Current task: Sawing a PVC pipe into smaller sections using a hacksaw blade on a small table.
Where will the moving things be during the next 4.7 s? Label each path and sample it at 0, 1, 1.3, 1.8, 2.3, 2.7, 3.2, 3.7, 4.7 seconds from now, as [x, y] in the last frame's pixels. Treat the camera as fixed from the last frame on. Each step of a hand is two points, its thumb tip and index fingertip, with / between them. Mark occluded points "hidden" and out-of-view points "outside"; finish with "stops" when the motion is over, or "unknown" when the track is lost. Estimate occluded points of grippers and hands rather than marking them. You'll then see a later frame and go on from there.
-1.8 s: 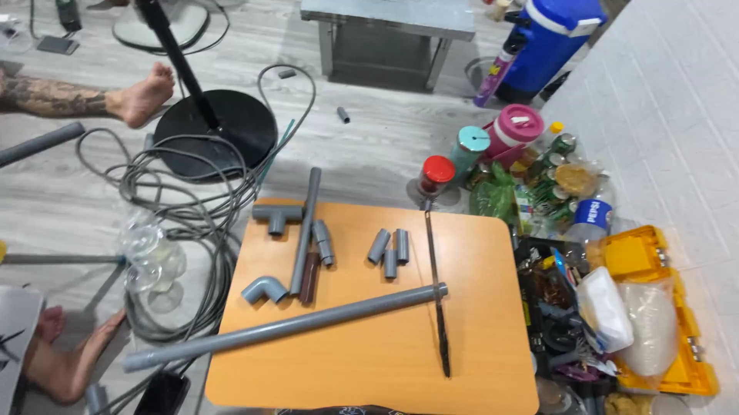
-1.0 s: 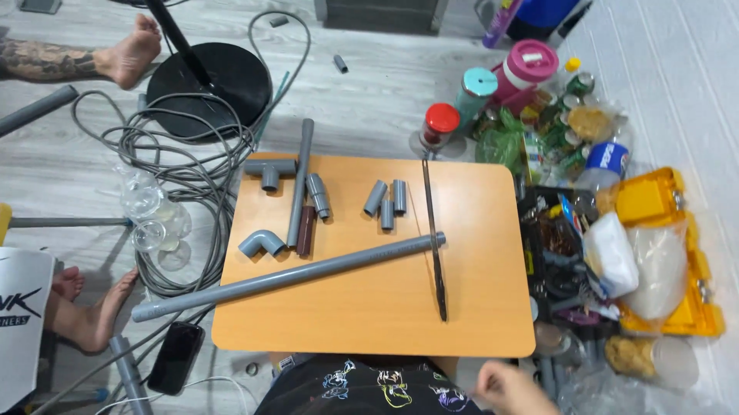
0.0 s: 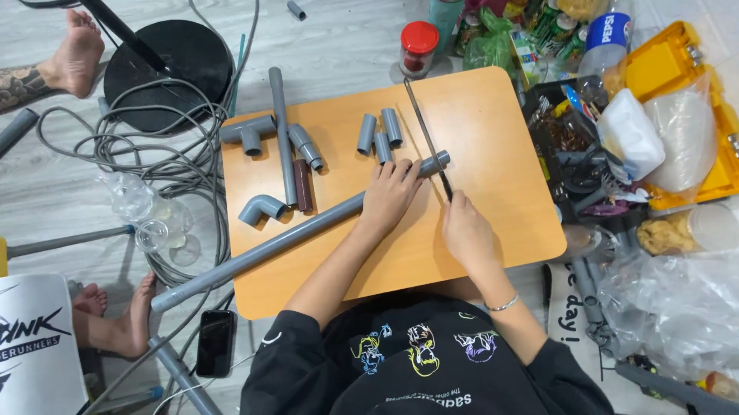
long gray PVC pipe: [303, 232] [302, 216] [307, 222] [304, 218] [307, 214] [303, 213] [299, 214] [299, 205] [298, 218]
hacksaw blade with black handle: [435, 158] [443, 186] [433, 155] [448, 201] [436, 159] [437, 162] [445, 191] [438, 154] [448, 201]
right hand: [449, 204]/[455, 201] [453, 224]/[461, 236] [443, 193]/[451, 205] [459, 244]/[469, 254] [447, 195]/[456, 205] [443, 203]/[451, 215] [453, 228]/[459, 245] [442, 195]/[451, 211] [463, 246]/[470, 230]

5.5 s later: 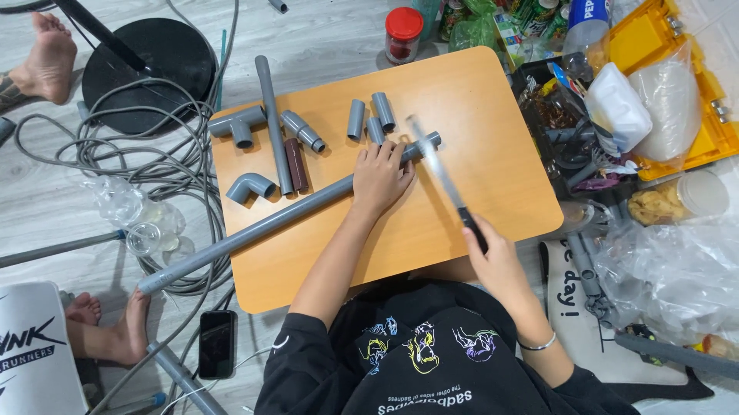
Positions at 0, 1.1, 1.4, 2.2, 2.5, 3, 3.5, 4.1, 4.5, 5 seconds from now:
hacksaw blade with black handle: [447, 184] [474, 176] [477, 179] [449, 198] [460, 190] [472, 183] [452, 177] [444, 181] [446, 181] [441, 184]
right hand: [464, 228]/[470, 215] [479, 223]/[486, 207] [482, 226]/[491, 211] [478, 236]/[482, 217] [480, 233]/[484, 213] [485, 225]/[490, 217] [474, 218]/[465, 224] [464, 223]/[457, 229] [463, 220]/[461, 227] [448, 221]/[455, 228]

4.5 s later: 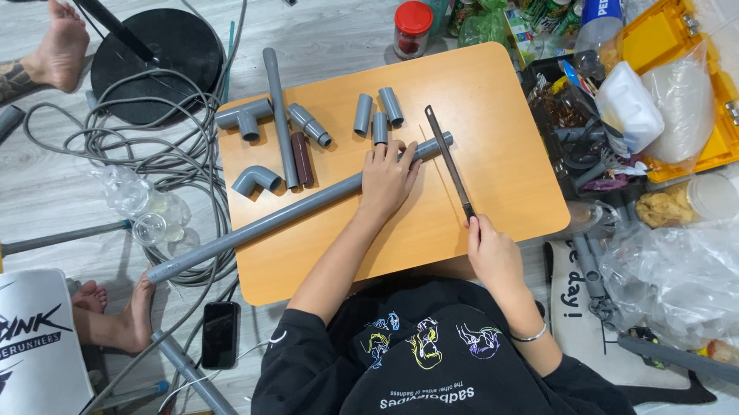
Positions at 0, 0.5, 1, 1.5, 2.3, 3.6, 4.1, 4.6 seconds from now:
long gray PVC pipe: [303, 206] [302, 207] [301, 207] [304, 202] [303, 199] [308, 189] [316, 202] [311, 197]
hacksaw blade with black handle: [456, 180] [450, 183] [450, 176] [444, 151] [457, 188] [456, 183] [441, 171] [448, 194]
left hand: [419, 159]/[414, 142] [418, 157]/[415, 140] [419, 157]/[417, 142] [421, 158]/[418, 143] [423, 158]/[418, 143] [424, 162]/[420, 145] [419, 175]/[413, 160] [415, 172]/[409, 158]
right hand: [472, 220]/[469, 226] [456, 221]/[463, 227] [457, 213]/[466, 220] [449, 185]/[456, 194] [462, 224]/[469, 227] [461, 222]/[469, 233] [441, 197]/[449, 221] [450, 226]/[454, 251]

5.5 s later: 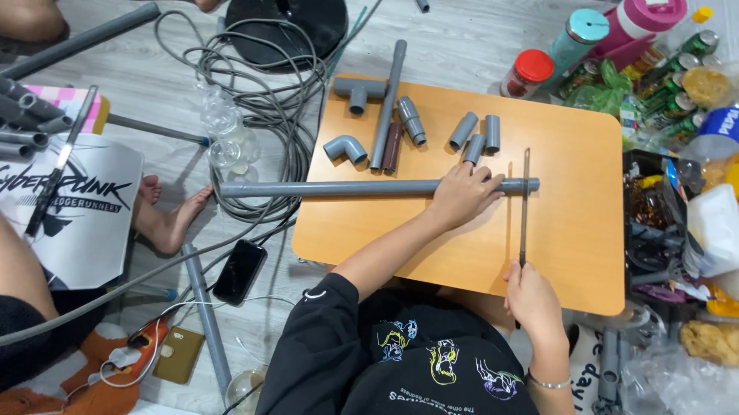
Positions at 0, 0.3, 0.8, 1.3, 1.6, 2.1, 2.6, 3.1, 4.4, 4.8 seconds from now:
hacksaw blade with black handle: [524, 231] [531, 195] [528, 222] [526, 240] [528, 238] [525, 236] [527, 239] [543, 216] [533, 262] [524, 257]
left hand: [503, 192]/[501, 175] [506, 201]/[505, 183] [504, 195]/[504, 177] [500, 192]/[502, 176] [497, 192]/[499, 175] [498, 189]/[501, 174] [499, 191]/[501, 178] [514, 214]/[518, 199] [506, 195]/[505, 180] [502, 196]/[503, 180]
right hand: [517, 261]/[506, 285] [519, 219]/[509, 240] [515, 251]/[509, 278] [516, 265]/[514, 296] [520, 261]/[518, 290] [517, 263]/[513, 292] [521, 265]/[516, 293] [529, 241]/[520, 269] [527, 295]/[521, 321] [520, 289]/[514, 308]

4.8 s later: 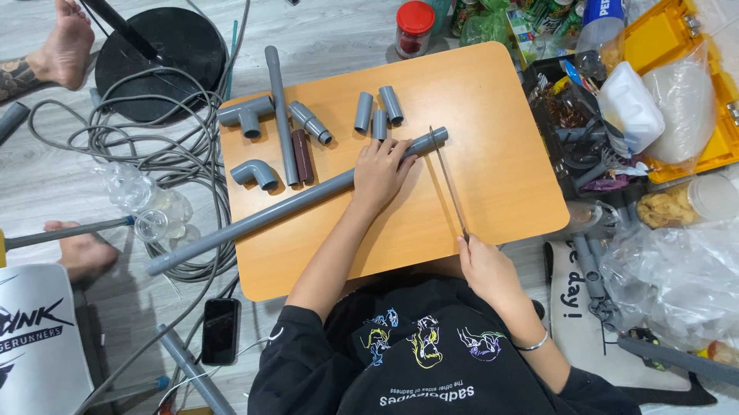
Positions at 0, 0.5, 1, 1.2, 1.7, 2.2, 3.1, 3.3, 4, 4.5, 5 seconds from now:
hacksaw blade with black handle: [457, 205] [453, 194] [452, 185] [463, 166] [449, 171] [445, 173] [470, 208] [469, 207] [473, 156] [447, 159] [449, 162]
right hand: [462, 237]/[467, 256] [459, 226]/[463, 252] [460, 216]/[459, 240] [464, 212]/[460, 229] [450, 201]/[455, 224] [447, 201]/[451, 226] [479, 237]/[482, 262] [478, 239]/[479, 266] [483, 198]/[483, 202] [457, 190]/[456, 196] [454, 193]/[458, 200]

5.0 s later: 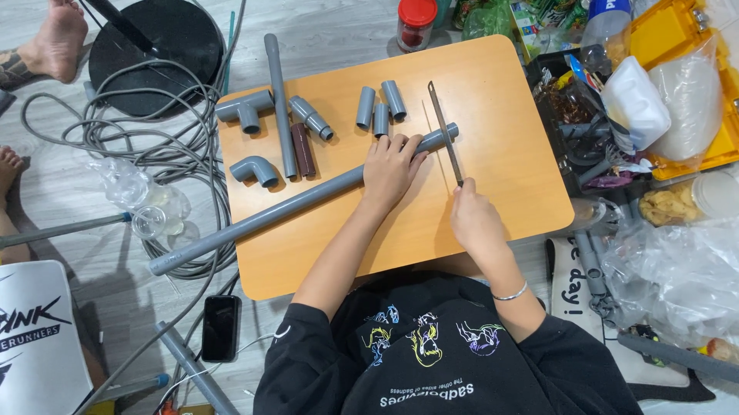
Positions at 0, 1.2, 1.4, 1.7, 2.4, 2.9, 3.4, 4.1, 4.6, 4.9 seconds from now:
hacksaw blade with black handle: [454, 158] [459, 175] [450, 153] [442, 137] [451, 157] [444, 135] [445, 136] [445, 159] [441, 148] [458, 186]
right hand: [459, 190]/[462, 197] [466, 208]/[471, 221] [457, 184]/[460, 195] [446, 168]/[449, 180] [455, 188]/[459, 199] [448, 166]/[450, 177] [448, 165]/[450, 178] [450, 187]/[455, 206] [444, 175]/[450, 196] [464, 215]/[467, 234]

